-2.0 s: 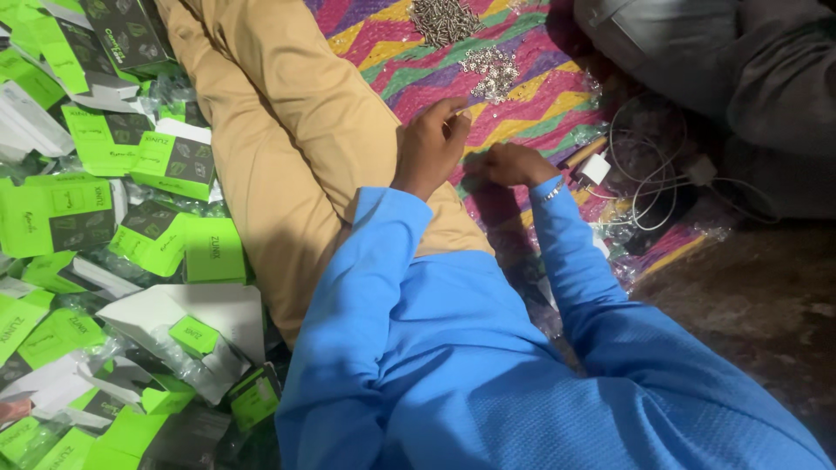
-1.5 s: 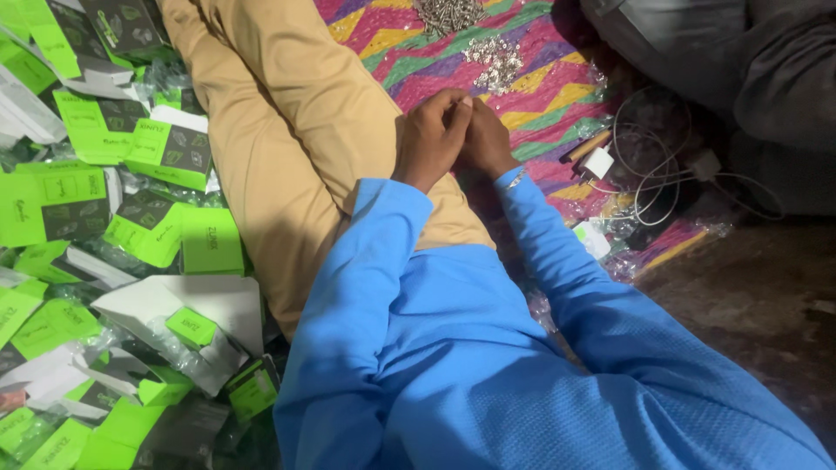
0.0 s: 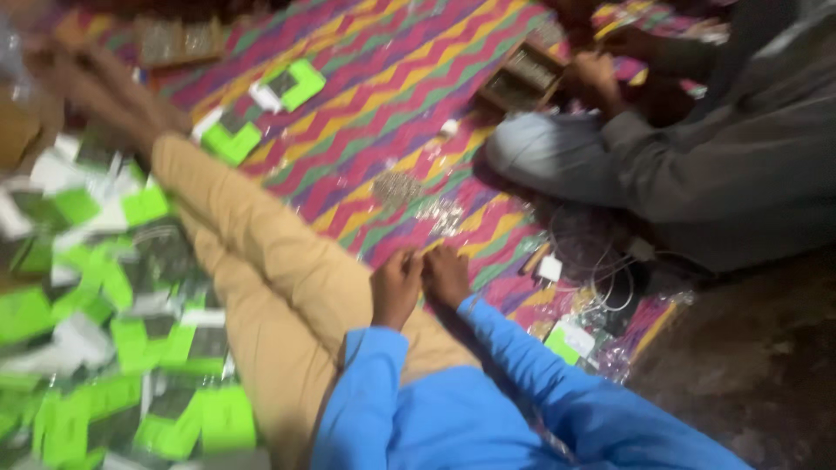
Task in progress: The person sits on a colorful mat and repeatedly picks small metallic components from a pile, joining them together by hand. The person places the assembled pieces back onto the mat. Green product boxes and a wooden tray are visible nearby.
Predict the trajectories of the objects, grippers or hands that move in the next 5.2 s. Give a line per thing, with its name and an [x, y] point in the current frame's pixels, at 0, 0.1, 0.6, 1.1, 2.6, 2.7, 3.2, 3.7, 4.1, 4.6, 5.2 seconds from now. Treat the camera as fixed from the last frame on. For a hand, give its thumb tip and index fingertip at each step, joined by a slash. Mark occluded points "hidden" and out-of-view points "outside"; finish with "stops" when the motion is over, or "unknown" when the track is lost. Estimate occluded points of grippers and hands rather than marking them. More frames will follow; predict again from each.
small metal component assembly: [418, 256] [417, 256] [410, 263] [417, 261] [403, 271] [404, 271] [402, 277] [395, 263] [409, 270] [369, 263] [368, 264]
left hand: [417, 253]/[415, 248] [416, 256]/[415, 248] [412, 263]/[410, 254] [419, 271]/[417, 263] [408, 268]/[406, 276] [411, 270]/[409, 271] [415, 277]/[410, 271] [398, 262]/[399, 264] [409, 273]/[407, 271] [360, 259]/[351, 242] [364, 263]/[353, 244]
right hand: [423, 268]/[426, 260] [423, 270]/[424, 263] [424, 263]/[425, 265] [416, 257]/[414, 260] [477, 192]/[477, 201] [509, 163]/[505, 166] [509, 151]/[503, 155] [464, 199]/[458, 206] [415, 265]/[412, 273] [448, 269]/[450, 253] [420, 263]/[418, 257]

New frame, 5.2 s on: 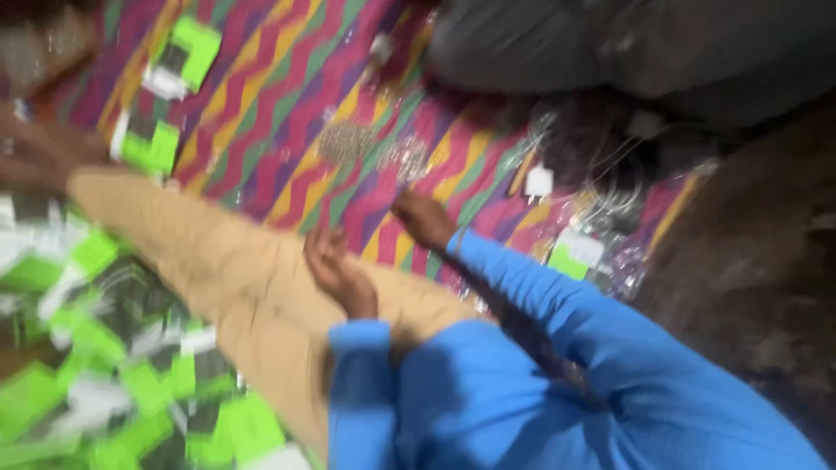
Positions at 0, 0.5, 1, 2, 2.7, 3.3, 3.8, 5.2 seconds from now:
small metal component assembly: [332, 244] [361, 239] [388, 218] [385, 222] [381, 232] [382, 232] [364, 239] [285, 244]
left hand: [324, 248]/[311, 225] [366, 232]/[364, 224] [393, 228]/[388, 223] [386, 229]/[384, 229] [387, 236]/[383, 237] [389, 235]/[386, 234] [360, 231]/[364, 231] [278, 239]/[290, 237]
right hand: [398, 213]/[393, 208] [396, 198]/[397, 193] [395, 214]/[389, 209] [393, 222]/[384, 216] [388, 228]/[392, 235] [391, 234]/[397, 239] [411, 205]/[395, 219] [416, 190]/[360, 206]

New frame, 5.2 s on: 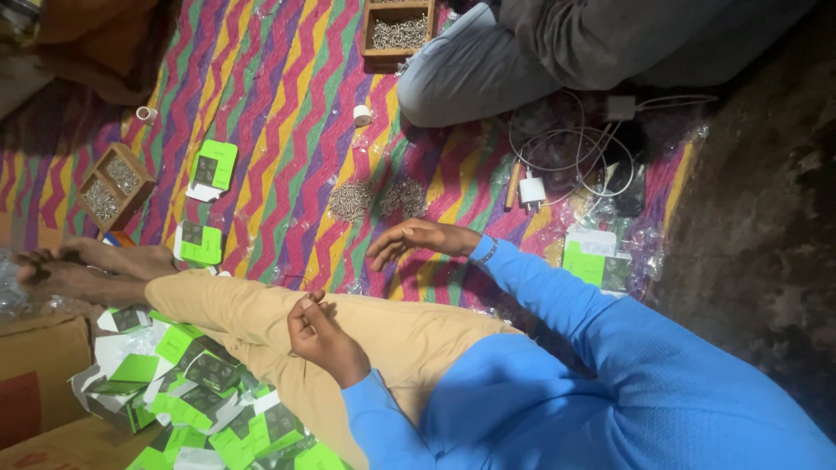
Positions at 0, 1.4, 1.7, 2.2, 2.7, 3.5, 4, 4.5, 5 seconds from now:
small metal component assembly: [313, 304] [345, 285] [413, 248] [427, 274] [425, 274] [414, 254] [421, 251] [369, 274] [399, 253]
left hand: [307, 301]/[317, 297] [348, 279]/[353, 272] [420, 258]/[416, 257] [434, 270]/[430, 272] [433, 267]/[431, 271] [415, 259]/[415, 261] [419, 254]/[417, 252] [354, 277]/[360, 265] [382, 255]/[397, 253]
right hand: [407, 233]/[369, 256] [423, 225]/[393, 238] [411, 236]/[422, 248] [444, 231]/[448, 234] [538, 60]/[546, 67] [415, 252]/[419, 256] [421, 245]/[424, 242] [401, 204]/[386, 172] [399, 244]/[395, 251]

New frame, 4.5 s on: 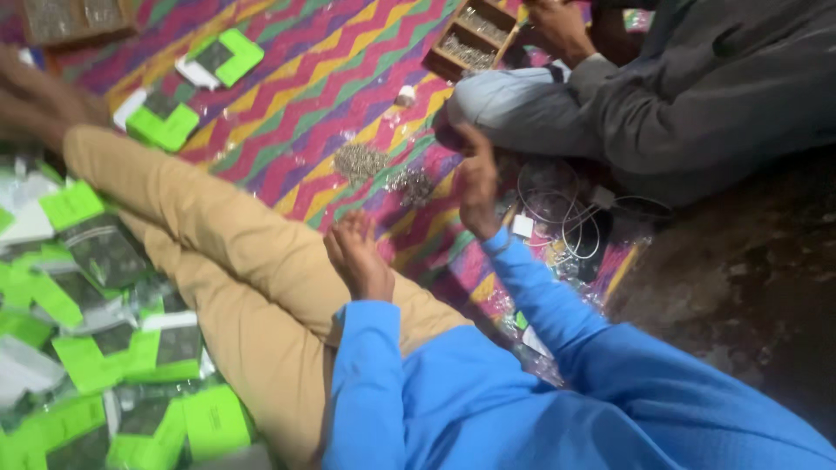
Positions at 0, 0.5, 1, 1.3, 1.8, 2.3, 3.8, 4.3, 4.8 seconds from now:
small metal component assembly: [359, 228] [395, 223] [411, 231] [411, 229] [400, 231] [397, 227] [410, 214] stops
left hand: [344, 224]/[353, 216] [381, 217]/[391, 223] [411, 236]/[406, 235] [408, 230]/[405, 231] [397, 233]/[399, 233] [393, 224]/[393, 229] [408, 215]/[405, 226] stops
right hand: [463, 161]/[459, 129] [407, 211]/[393, 219] [415, 230]/[411, 239] [421, 208]/[419, 221] [409, 219]/[408, 231] [407, 227]/[411, 230] [415, 210]/[412, 227] [406, 212]/[402, 232] [413, 214]/[404, 231]

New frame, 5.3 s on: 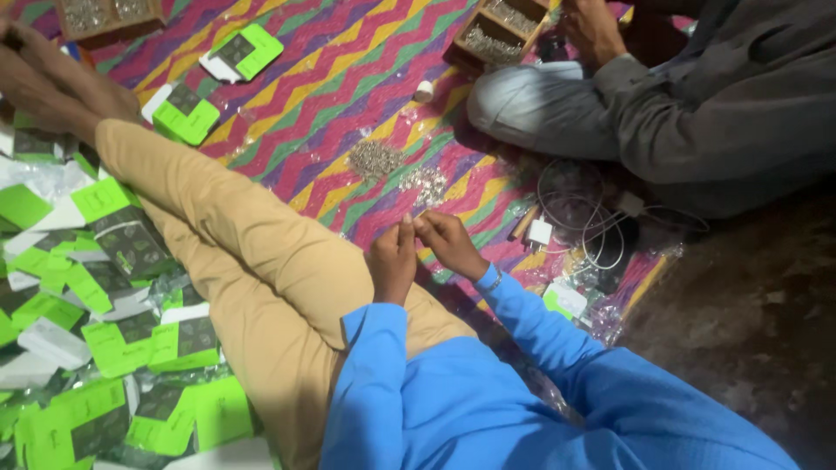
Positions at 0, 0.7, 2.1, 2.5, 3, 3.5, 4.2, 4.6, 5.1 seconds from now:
small metal component assembly: [411, 221] [416, 220] [414, 228] [430, 232] [428, 248] [412, 232] [404, 232] [399, 231] [374, 223]
left hand: [409, 218]/[414, 231] [410, 217]/[415, 233] [418, 224]/[410, 228] [427, 234]/[420, 236] [436, 251]/[422, 247] [424, 228]/[417, 232] [400, 220]/[403, 230] [399, 222]/[402, 229] [368, 217]/[387, 217]
right hand: [418, 223]/[418, 232] [421, 221]/[423, 227] [433, 182]/[430, 182] [439, 224]/[435, 238] [423, 253]/[421, 258] [389, 229]/[390, 201] [405, 258]/[413, 258] [411, 248]/[411, 244] [379, 248]/[373, 232]

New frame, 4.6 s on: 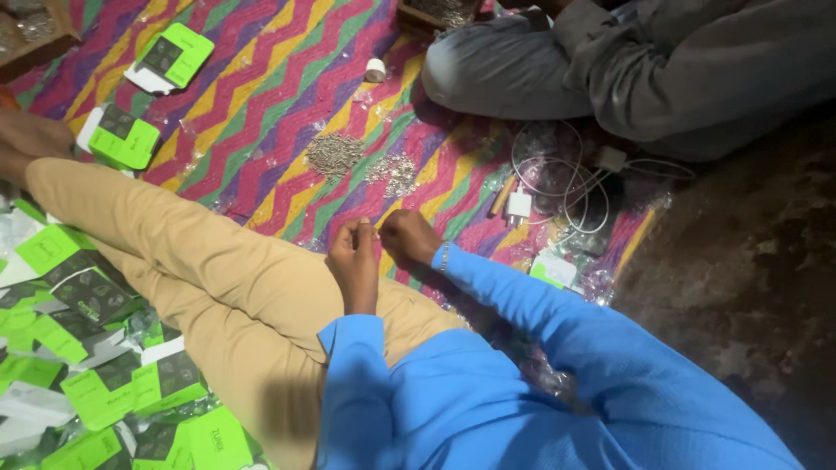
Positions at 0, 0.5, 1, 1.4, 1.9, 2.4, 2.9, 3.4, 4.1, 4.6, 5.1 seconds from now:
small metal component assembly: [371, 227] [341, 225] [383, 216] [395, 210] [399, 217] [405, 223] [403, 229] [402, 219] hidden hidden [371, 213]
left hand: [366, 220]/[371, 225] [335, 218]/[355, 215] [379, 212]/[394, 231] [404, 226]/[398, 216] [401, 222]/[398, 223] [402, 229]/[400, 231] [401, 236]/[399, 231] [405, 229]/[402, 234] [381, 211]/[382, 219] [351, 217]/[368, 236] [365, 212]/[367, 212]
right hand: [388, 240]/[388, 236] [348, 252]/[338, 237] [391, 230]/[389, 222] [402, 207]/[399, 200] [401, 212]/[404, 212] [407, 203]/[410, 215] [419, 203]/[410, 217] [404, 211]/[423, 222] [387, 207]/[392, 210] unknown

